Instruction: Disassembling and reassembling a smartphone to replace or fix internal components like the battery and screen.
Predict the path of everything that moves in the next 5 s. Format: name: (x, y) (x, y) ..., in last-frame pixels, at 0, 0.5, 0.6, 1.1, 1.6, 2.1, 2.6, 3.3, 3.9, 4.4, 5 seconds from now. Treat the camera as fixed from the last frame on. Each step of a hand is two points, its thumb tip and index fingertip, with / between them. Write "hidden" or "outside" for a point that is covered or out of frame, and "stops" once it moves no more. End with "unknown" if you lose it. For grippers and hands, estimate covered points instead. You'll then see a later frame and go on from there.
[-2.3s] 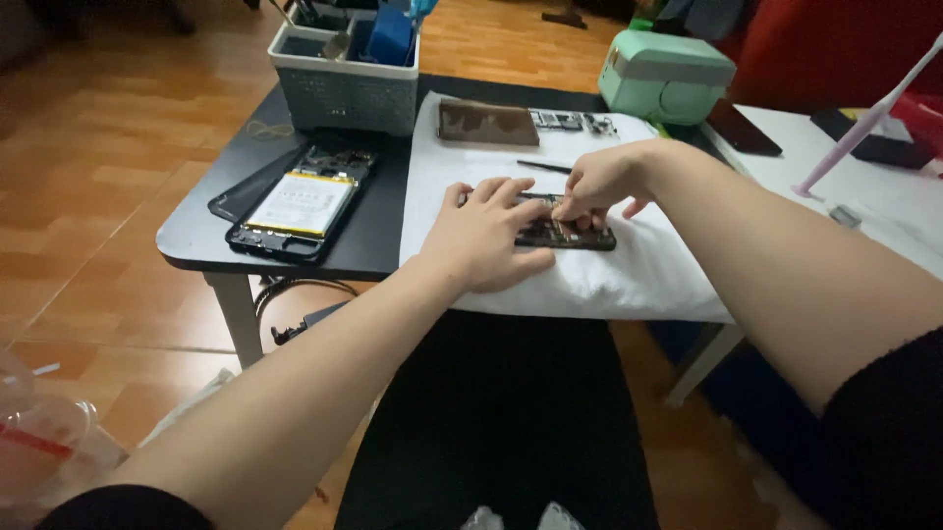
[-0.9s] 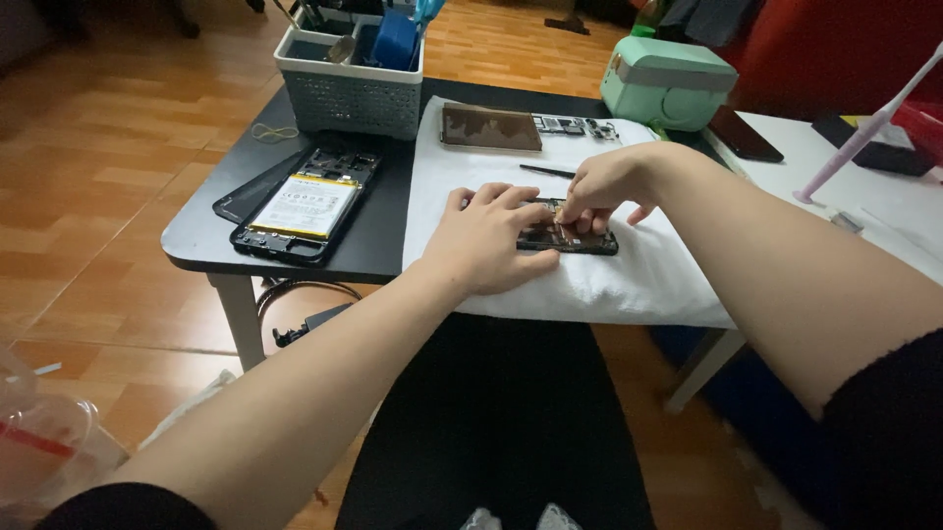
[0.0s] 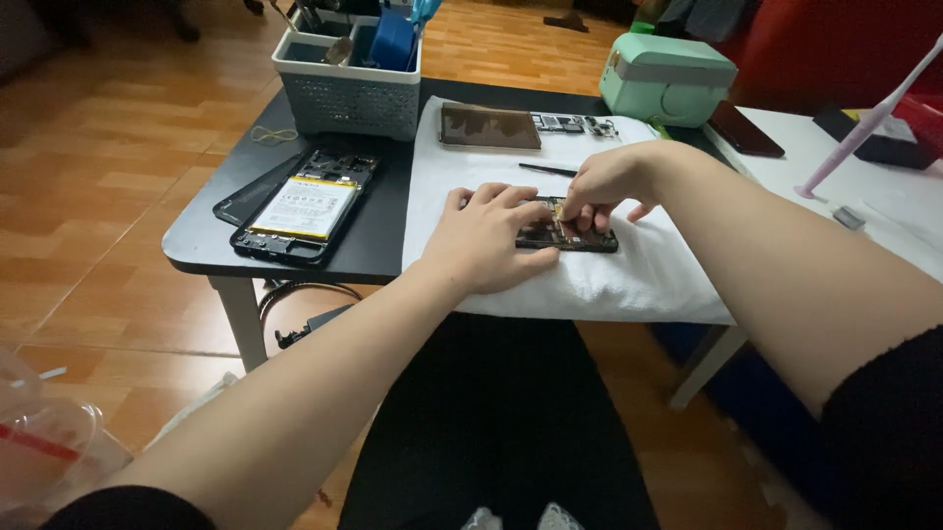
left hand: (566, 251)/(549, 219) (566, 250)/(551, 220) (567, 252)/(550, 220) (566, 252)/(549, 223) (569, 251)/(550, 220) (565, 253)/(553, 219) (574, 254)/(556, 214) (429, 187)/(433, 152) (329, 226)/(318, 177) stops
right hand: (558, 218)/(563, 230) (559, 217)/(567, 229) (556, 219)/(567, 230) (557, 216)/(570, 228) (554, 221)/(568, 227) (553, 224)/(569, 228) (552, 227)/(571, 229) (555, 219)/(570, 229) (535, 202)/(563, 228) (557, 180)/(562, 225) (565, 186)/(560, 231)

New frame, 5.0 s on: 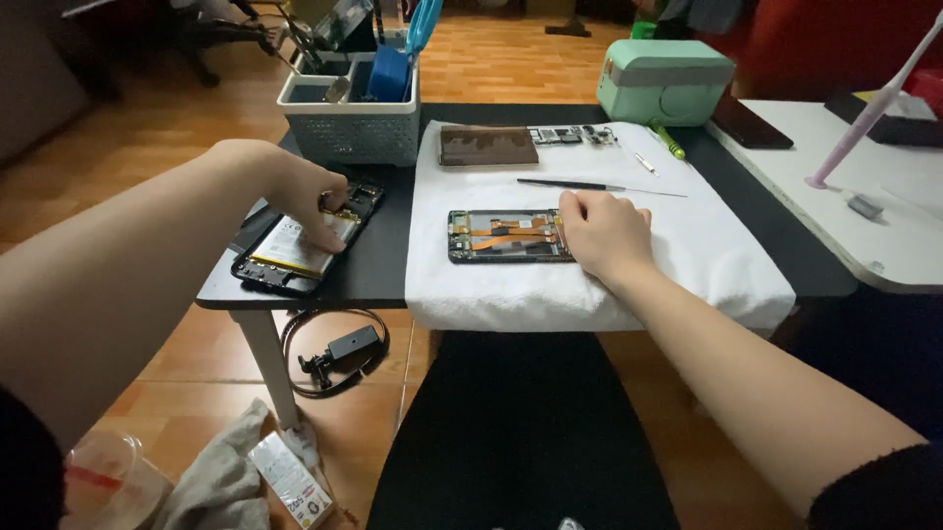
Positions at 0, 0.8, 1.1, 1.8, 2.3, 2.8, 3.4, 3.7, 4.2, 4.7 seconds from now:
white phone battery with yellow edges: (304, 244) (306, 241) (305, 240) (292, 218) (387, 214) (550, 172) (542, 213) (539, 219) (496, 222) (487, 229)
left hand: (338, 257)/(326, 214) (339, 257)/(324, 214) (340, 256)/(328, 211) (333, 212)/(331, 195) (432, 185)/(430, 192) (436, 193)/(439, 178) (442, 210)/(445, 178) (446, 219)/(451, 181) (452, 224)/(462, 199) (454, 221)/(467, 203)
right hand: (565, 197)/(564, 241) (567, 199)/(567, 239) (565, 199)/(567, 239) (567, 201)/(566, 238) (460, 201)/(465, 149) (559, 192)/(588, 152) (552, 228)/(574, 174) (546, 226)/(572, 191) (491, 230)/(534, 197) (487, 211)/(533, 198)

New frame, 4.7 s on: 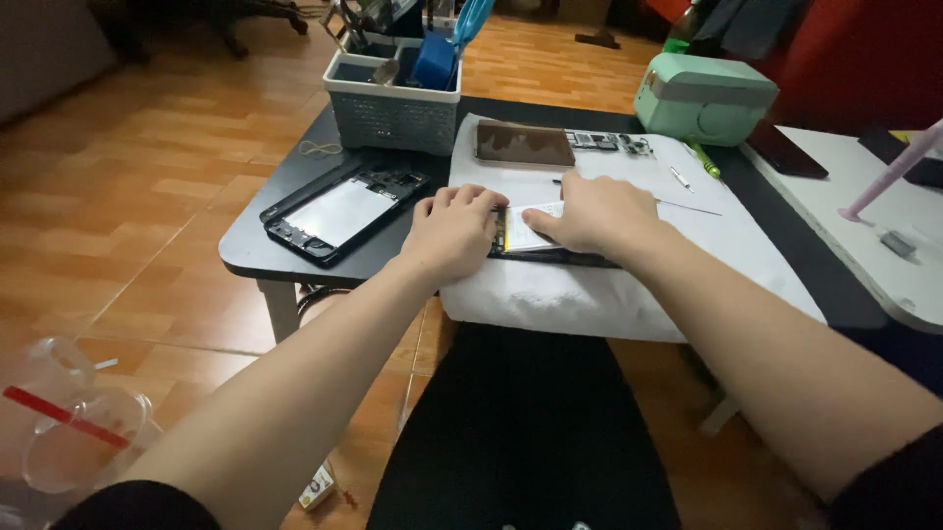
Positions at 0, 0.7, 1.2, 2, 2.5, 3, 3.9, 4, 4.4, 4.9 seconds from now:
white phone battery with yellow edges: (541, 228) (546, 237) (554, 234) (592, 228) stops
left hand: (491, 217)/(504, 201) (495, 224)/(513, 222) (525, 239)/(518, 224) (536, 240)/(523, 217) (539, 231)/(521, 209) (536, 236)/(522, 209) (548, 232)/(538, 217) (551, 231)/(542, 221) (572, 231)/(565, 210) (569, 236)/(560, 208)
right hand: (528, 211)/(572, 203) (525, 229)/(584, 229) (594, 247)/(615, 257) stops

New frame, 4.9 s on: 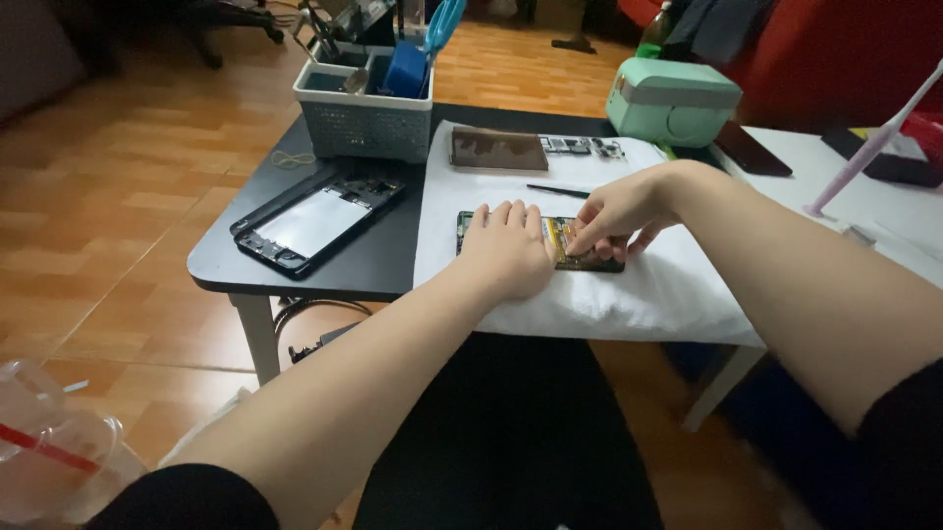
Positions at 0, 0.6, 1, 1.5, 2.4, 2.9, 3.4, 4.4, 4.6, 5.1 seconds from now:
left hand: (540, 236)/(532, 210) (550, 233)/(534, 212) (549, 235)/(537, 212) (549, 235)/(535, 218) (550, 233)/(537, 221) (550, 234)/(536, 222) (533, 191)/(508, 171) (510, 197)/(498, 175) (518, 193)/(513, 164) (512, 202)/(507, 176)
right hand: (563, 252)/(582, 260) (565, 249)/(584, 257) (566, 249)/(584, 257) (564, 248)/(584, 258) (567, 252)/(586, 257) (562, 248)/(583, 255) (566, 251)/(584, 258) (511, 184)/(511, 175) (519, 174)/(517, 173) (510, 183)/(515, 175)

